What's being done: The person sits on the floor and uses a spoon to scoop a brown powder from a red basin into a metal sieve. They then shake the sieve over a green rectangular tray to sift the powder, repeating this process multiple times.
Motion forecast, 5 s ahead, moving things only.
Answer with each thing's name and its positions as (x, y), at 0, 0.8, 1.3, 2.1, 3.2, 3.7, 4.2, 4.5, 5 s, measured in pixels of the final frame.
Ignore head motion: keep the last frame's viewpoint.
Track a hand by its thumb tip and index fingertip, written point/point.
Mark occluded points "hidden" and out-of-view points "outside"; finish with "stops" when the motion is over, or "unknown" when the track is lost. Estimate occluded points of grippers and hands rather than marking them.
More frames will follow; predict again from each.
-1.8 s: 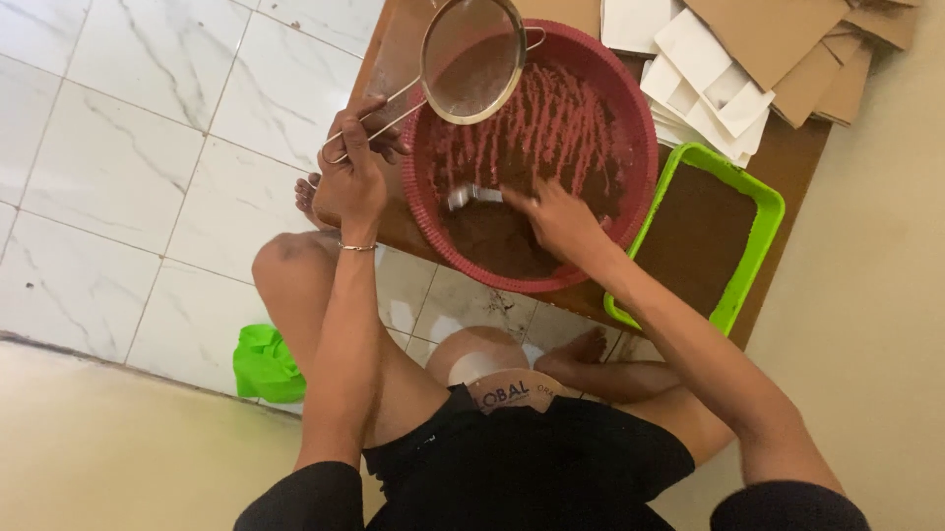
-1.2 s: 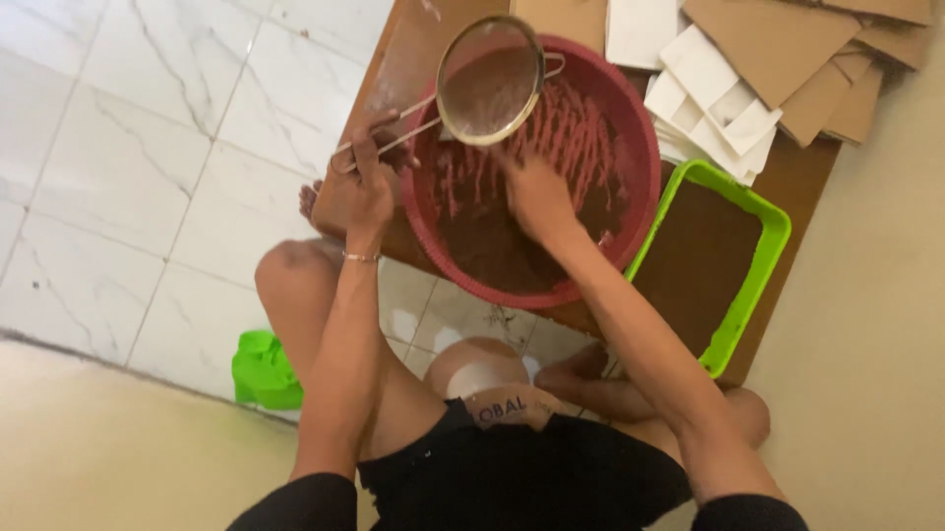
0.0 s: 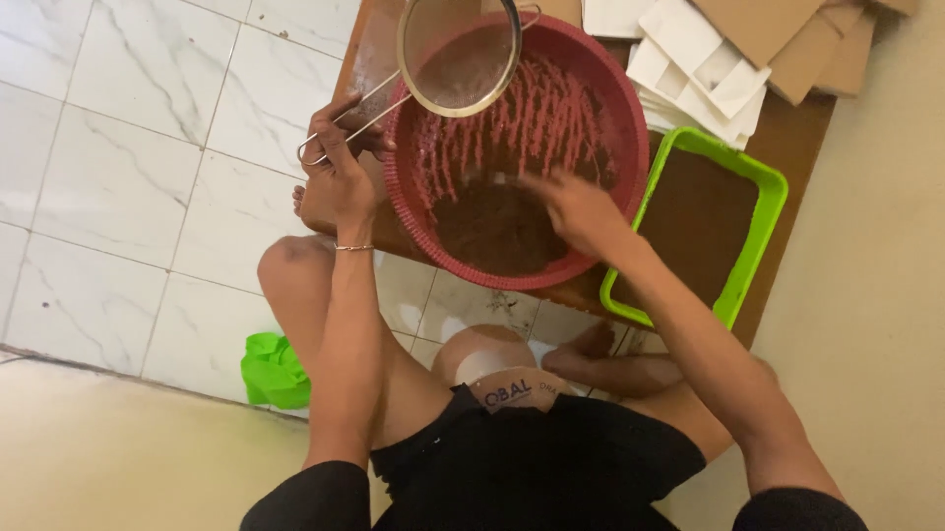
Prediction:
metal sieve with wire handle: (458, 52) (474, 48) (505, 63) (509, 61) (513, 114) (535, 134) (544, 134) (536, 135) (512, 110)
metal spoon: (511, 180) (578, 172) (617, 118) (628, 136) (602, 225) (600, 221) (576, 147) (617, 145) (580, 225)
left hand: (317, 123)/(357, 99) (338, 119)/(366, 92) (358, 115)/(388, 93) (348, 108)/(390, 94) (380, 130)/(413, 122) (418, 128)/(451, 129) (413, 123)/(447, 124) (404, 123)/(437, 124) (377, 129)/(398, 133)
right hand: (553, 198)/(521, 174) (617, 196)/(592, 165) (634, 137)/(624, 103) (659, 156)/(647, 146) (627, 248)/(605, 229) (634, 243)/(612, 225) (591, 176)/(584, 157) (648, 198)/(638, 165) (596, 275)/(622, 234)

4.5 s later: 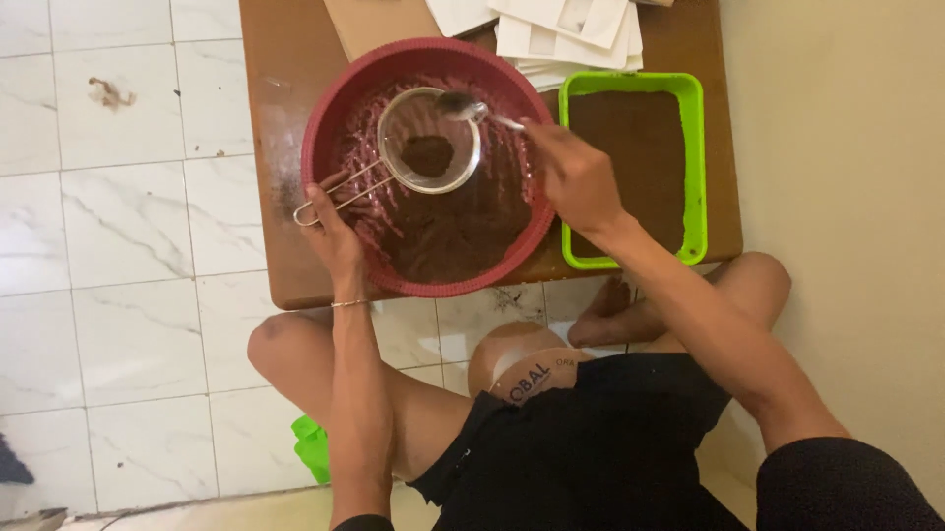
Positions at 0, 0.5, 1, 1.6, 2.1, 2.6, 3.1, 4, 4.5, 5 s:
metal sieve with wire handle: (428, 140) (401, 129) (417, 105) (435, 115) (407, 134) (383, 131) (384, 140) (398, 153) (442, 148) (529, 110)
metal spoon: (490, 117) (509, 203) stops
left hand: (306, 189)/(341, 174) (287, 204)/(314, 196) (318, 196)/(335, 175) (315, 201)/(337, 174) (291, 219)/(314, 192) (266, 235)/(308, 216) (269, 241)/(302, 218) (332, 240)/(338, 241) (353, 230)/(368, 243) (444, 176)/(447, 187)
right hand: (546, 147)/(519, 124) (547, 235)/(558, 186) (529, 385)/(513, 360) outside outside outside (432, 509)/(424, 506) (702, 192)/(702, 189) (694, 184)/(694, 188) (692, 197)/(695, 197)

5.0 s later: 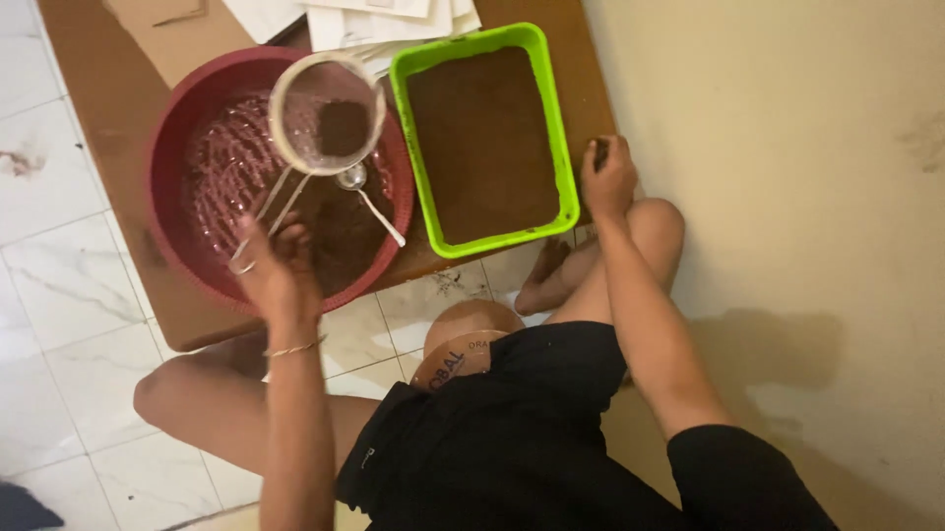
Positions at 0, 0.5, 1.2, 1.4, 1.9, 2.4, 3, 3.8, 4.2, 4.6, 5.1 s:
metal sieve with wire handle: (326, 114) (448, 106) (467, 109) (465, 111) (487, 118) (484, 72) (499, 83) (512, 127) (506, 106) (493, 92) (486, 98)
left hand: (240, 216)/(258, 222) (333, 165)/(353, 165) (349, 139)/(370, 138) (344, 137)/(367, 134) (359, 118)/(375, 123) (362, 93)/(379, 106) (375, 88)/(389, 93) (387, 104)/(403, 115) (379, 106)/(401, 107) (372, 112)/(381, 123) (367, 108)/(381, 114)

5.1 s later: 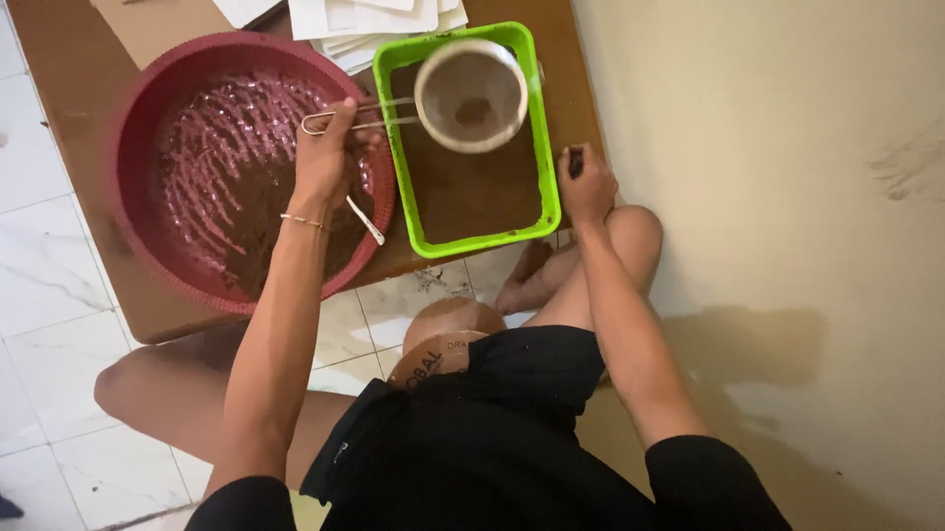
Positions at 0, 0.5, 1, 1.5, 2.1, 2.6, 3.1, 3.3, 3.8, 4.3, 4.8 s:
metal sieve with wire handle: (471, 96) (470, 104) (478, 118) (480, 143) (477, 113) (471, 121) (482, 138) (477, 129) (468, 140) (348, 131) (180, 206)
left hand: (350, 101)/(365, 107) (332, 107)/(368, 114) (337, 101)/(377, 111) (337, 96)/(376, 107) (341, 95)/(378, 108) (340, 96)/(368, 117) (348, 95)/(383, 114) (350, 99)/(387, 116) (326, 124)/(367, 129) (230, 203)/(263, 180) (53, 275)/(131, 270)
right hand: (566, 150)/(574, 156) (568, 152)/(574, 155) (568, 147)/(576, 160) (567, 148)/(577, 162) (567, 150)/(577, 156) (569, 152)/(576, 153) (565, 151)/(574, 154) (565, 147)/(571, 149) (563, 135)/(575, 151) (577, 127)/(578, 124) (369, 323)/(373, 306)

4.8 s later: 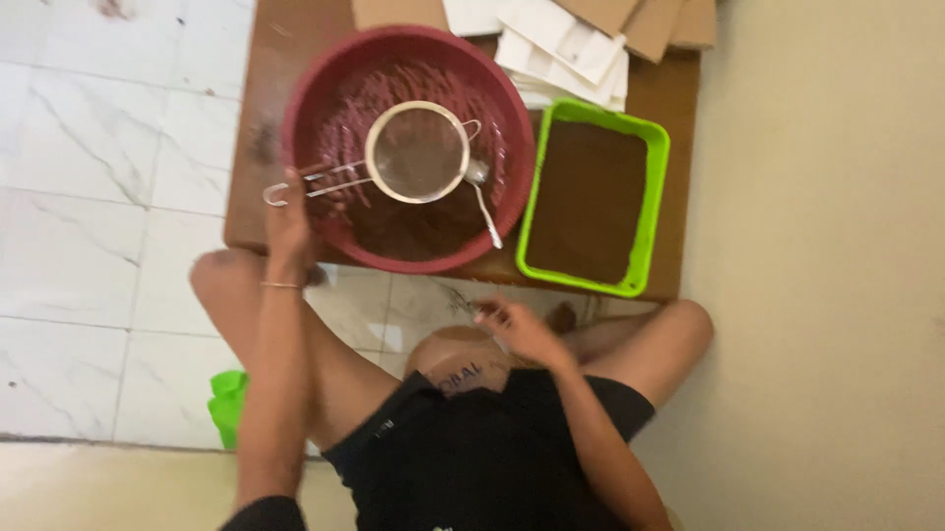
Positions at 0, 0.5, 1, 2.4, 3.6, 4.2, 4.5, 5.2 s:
metal sieve with wire handle: (418, 152) (373, 128) (373, 128) (348, 117) (382, 155) (393, 156) stops
metal spoon: (484, 204) (484, 204) (478, 189) (481, 198) (442, 176) (434, 169) stops
left hand: (296, 154)/(335, 181) (237, 153)/(283, 148) (235, 157)/(280, 150) (222, 163)/(263, 162) (263, 168)/(315, 178) (271, 169)/(316, 165) (283, 172)/(299, 155) (265, 174)/(319, 176)
right hand: (479, 317)/(477, 306) (486, 248)/(514, 242) (491, 226)/(528, 215) (518, 217)/(504, 211) (484, 200)/(475, 192) (464, 196)/(459, 187) (463, 197)/(459, 187) (471, 195)/(467, 184)

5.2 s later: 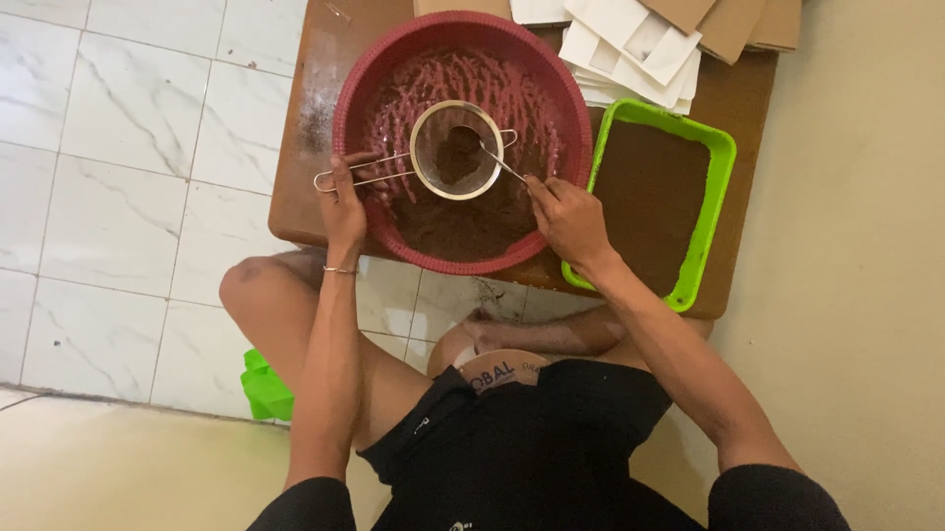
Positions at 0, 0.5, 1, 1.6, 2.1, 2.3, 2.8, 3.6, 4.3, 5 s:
metal sieve with wire handle: (456, 149) (457, 148) (456, 148) (454, 149) (439, 144) (431, 143) (467, 142) (530, 158) (683, 211) (689, 197)
metal spoon: (498, 159) (495, 161) (492, 163) (501, 158) (527, 212) (529, 231) stops
left hand: (328, 157)/(379, 161) (327, 150)/(379, 168) (324, 156)/(370, 151) (327, 158)/(371, 152) (307, 164)/(351, 177) (297, 178)/(337, 175) (338, 177)/(377, 177) (408, 199)/(435, 192) (581, 170)/(598, 187) (604, 145)/(612, 163)
right hand: (533, 193)/(530, 181) (530, 193)/(527, 181) (530, 197)/(524, 186) (540, 197)/(535, 184) (541, 245)/(546, 231) (542, 279)/(572, 239) (738, 257)/(736, 253) (725, 253)/(734, 255) (727, 255)/(730, 258) (720, 259)/(728, 259)

